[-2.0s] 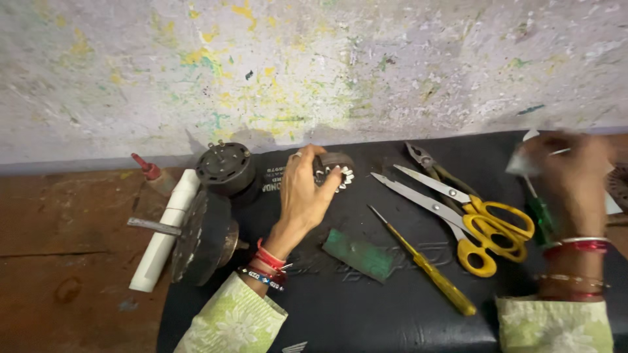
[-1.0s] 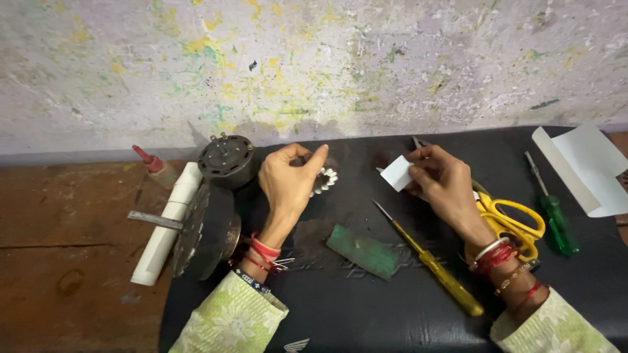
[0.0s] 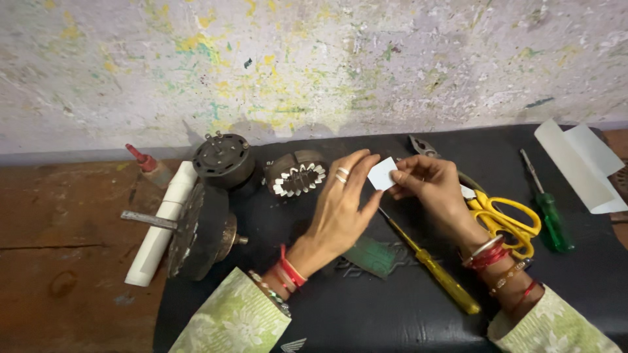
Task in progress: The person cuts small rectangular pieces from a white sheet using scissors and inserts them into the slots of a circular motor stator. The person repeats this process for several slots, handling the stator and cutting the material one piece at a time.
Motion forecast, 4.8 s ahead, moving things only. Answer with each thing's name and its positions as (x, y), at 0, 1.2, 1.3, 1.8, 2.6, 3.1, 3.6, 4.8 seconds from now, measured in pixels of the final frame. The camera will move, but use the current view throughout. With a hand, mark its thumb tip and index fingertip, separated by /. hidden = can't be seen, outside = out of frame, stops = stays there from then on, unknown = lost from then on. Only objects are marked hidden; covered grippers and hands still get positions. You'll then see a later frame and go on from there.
small white paper piece: (383, 175) (374, 188) (372, 189) (370, 181) (364, 187) (367, 186) (369, 187) (358, 182)
large yellow-handled scissors: (496, 224) (496, 224) (496, 224) (496, 224) (496, 224) (486, 201) stops
smaller yellow-handled scissors: (477, 199) (477, 199) (477, 199) (477, 199) (478, 203) (517, 199) (540, 208) (521, 204)
bare rusty stator ring: outside outside outside outside outside outside outside (588, 110)
left hand: (379, 191)/(374, 156) (364, 188)/(371, 189) (363, 188)/(370, 188) (365, 188)/(366, 187) (360, 182)/(364, 190) (363, 183)/(365, 191) (365, 183)/(368, 192) (351, 177)/(358, 186)
right hand: (396, 174)/(394, 171) (382, 188)/(383, 171) (387, 184)/(382, 168) (405, 176)/(415, 169) (409, 200)/(422, 178) (457, 159)/(463, 145) (502, 151)/(512, 143) (530, 145)/(554, 108)

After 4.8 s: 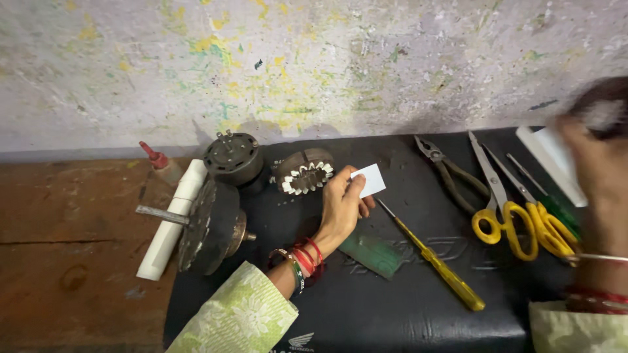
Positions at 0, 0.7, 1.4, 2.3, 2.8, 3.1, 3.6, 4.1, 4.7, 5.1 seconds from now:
small white paper piece: (369, 180) (372, 181) (386, 186) (372, 175) (372, 177) (375, 183) stops
bare rusty stator ring: (603, 110) (399, 178) (399, 178) (399, 178) (399, 178) (393, 171) (387, 167) stops
yellow screwdriver: (430, 255) (430, 255) (430, 255) (430, 255) (430, 255) (430, 255) (430, 255) (429, 239) (561, 165) (574, 175)
folded white sheet: (551, 162) (551, 162) (551, 162) (551, 162) (551, 162) (551, 162) (551, 162) (551, 162) (572, 138) (583, 142)
left hand: (362, 176)/(369, 184) (366, 184)/(370, 180) (377, 191)/(374, 172) (374, 182)/(373, 180) (371, 180)/(377, 182) (373, 186)/(377, 175) (370, 182)/(376, 171) stops
right hand: (544, 144)/(569, 107) (415, 215)/(420, 202) (396, 179)/(393, 167) (437, 159)/(437, 151) (398, 206)/(403, 147) (390, 199)/(403, 137) (410, 183)/(419, 144) (425, 253)/(432, 239) (545, 173)/(559, 167) (532, 192)/(546, 188)

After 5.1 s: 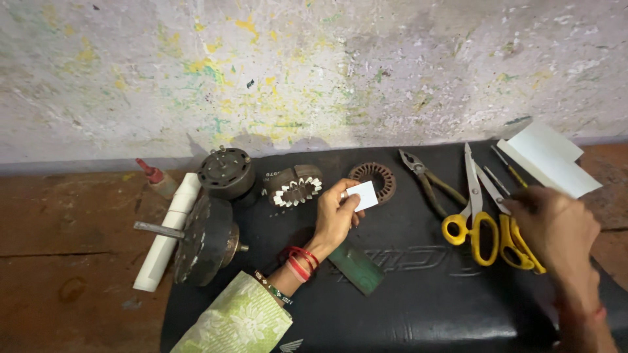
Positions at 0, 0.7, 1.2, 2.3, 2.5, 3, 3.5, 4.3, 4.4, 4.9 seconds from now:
small white paper piece: (362, 195) (364, 197) (364, 197) (365, 200) (367, 205) (371, 209) (362, 194) (363, 177) (361, 177) (369, 185)
large yellow-handled scissors: (475, 204) (481, 209) (490, 209) (449, 218) (447, 219) (445, 220) (454, 232) (402, 245) (398, 249) (388, 249)
left hand: (358, 196)/(363, 187) (359, 198)/(363, 189) (359, 197)/(362, 188) (363, 200)/(363, 186) (364, 204)/(366, 190) (367, 210)/(357, 191) (361, 198)/(360, 189) (360, 181)/(372, 187) (359, 180)/(369, 189) (367, 191)/(373, 211)
right hand: (505, 205)/(517, 200) (496, 231)/(508, 217) (463, 233)/(489, 218) (454, 256)/(460, 222) (451, 257)/(458, 224) (455, 264)/(463, 220) (456, 263)/(460, 244) (414, 288)/(398, 271) (413, 289)/(394, 274) (408, 295)/(386, 284)

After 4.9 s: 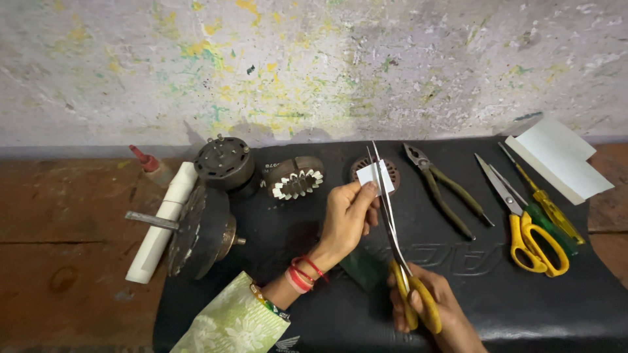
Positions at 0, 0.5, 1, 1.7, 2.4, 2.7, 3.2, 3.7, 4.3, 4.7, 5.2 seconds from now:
small white paper piece: (375, 178) (373, 181) (372, 181) (374, 181) (374, 182) (371, 182) (377, 192) (374, 191) (377, 193) (370, 201) (378, 201)
large yellow-handled scissors: (394, 247) (390, 246) (383, 245) (385, 247) (386, 247) (387, 248) (389, 248) (389, 249) (393, 247) (430, 227) (463, 218)
left hand: (373, 185)/(378, 206) (368, 183)/(365, 210) (370, 184)/(369, 210) (369, 183)/(367, 212) (370, 186)/(369, 210) (362, 181)/(372, 193) (372, 184)/(379, 198) (370, 183)/(379, 197) (382, 195)/(388, 207) (374, 197)/(379, 200) (373, 197)/(373, 192)
right hand: (413, 296)/(389, 282) (408, 296)/(391, 290) (409, 299)/(391, 291) (408, 295)/(392, 291) (400, 295)/(393, 294) (398, 293)/(393, 294) (401, 297)/(391, 293) (395, 295)/(392, 295) (404, 290)/(397, 291) (432, 268)/(420, 258) (455, 264)/(472, 248)

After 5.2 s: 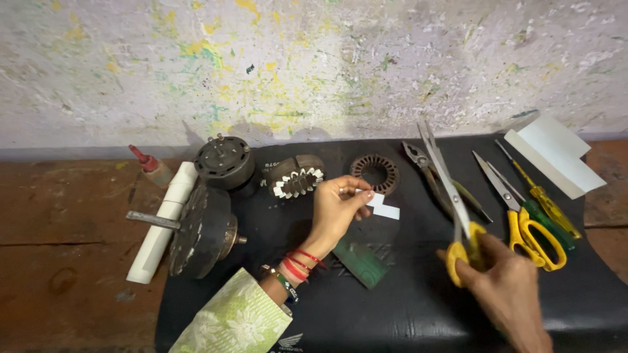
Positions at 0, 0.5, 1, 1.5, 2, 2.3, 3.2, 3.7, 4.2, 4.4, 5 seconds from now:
small white paper piece: (375, 199) (364, 223) stops
narrow white paper strip: (387, 212) (387, 212) (390, 213) (383, 199) (366, 196) (364, 202) (364, 199) (365, 199) (365, 199) (365, 197) (363, 189)
bare rusty stator ring: (374, 174) (374, 174) (374, 174) (374, 174) (374, 174) (372, 174) (359, 157) (360, 154) (360, 155) (360, 155) (369, 157)
left hand: (370, 195)/(370, 190) (370, 211)/(361, 208) (372, 217)/(375, 213) (377, 202)/(380, 196) (357, 193)/(358, 187) (354, 197)/(353, 192) (354, 196)/(355, 194) (355, 196)/(356, 194) (354, 197)/(356, 194) (355, 195)/(356, 191) (357, 188)/(353, 179)
right hand: (452, 260)/(468, 245) (464, 260)/(491, 236) (462, 257)/(493, 235) (463, 258)/(492, 236) (454, 234)/(468, 220) (380, 169)/(382, 150) (367, 153)/(366, 132) (367, 161)/(365, 128) (377, 161)/(365, 127) (374, 162)/(367, 125) (392, 160)/(401, 153)

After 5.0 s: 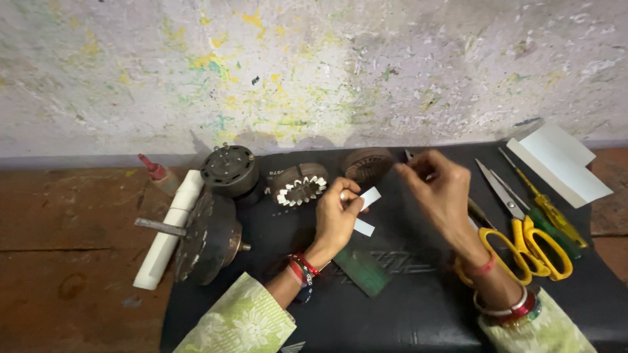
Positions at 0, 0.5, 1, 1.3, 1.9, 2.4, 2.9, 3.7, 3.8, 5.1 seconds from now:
narrow white paper strip: (369, 197) (372, 189) (382, 183) (376, 180) stops
left hand: (363, 197)/(359, 188) (366, 196)/(367, 201) (367, 197)/(349, 180) (370, 201)/(348, 174) (369, 202)/(341, 163) (365, 204)/(343, 168) (370, 206)/(369, 193) stops
right hand: (397, 169)/(406, 163) (377, 193)/(377, 202) (384, 189)/(381, 189) (382, 191)/(377, 184) (382, 189)/(374, 179) stops

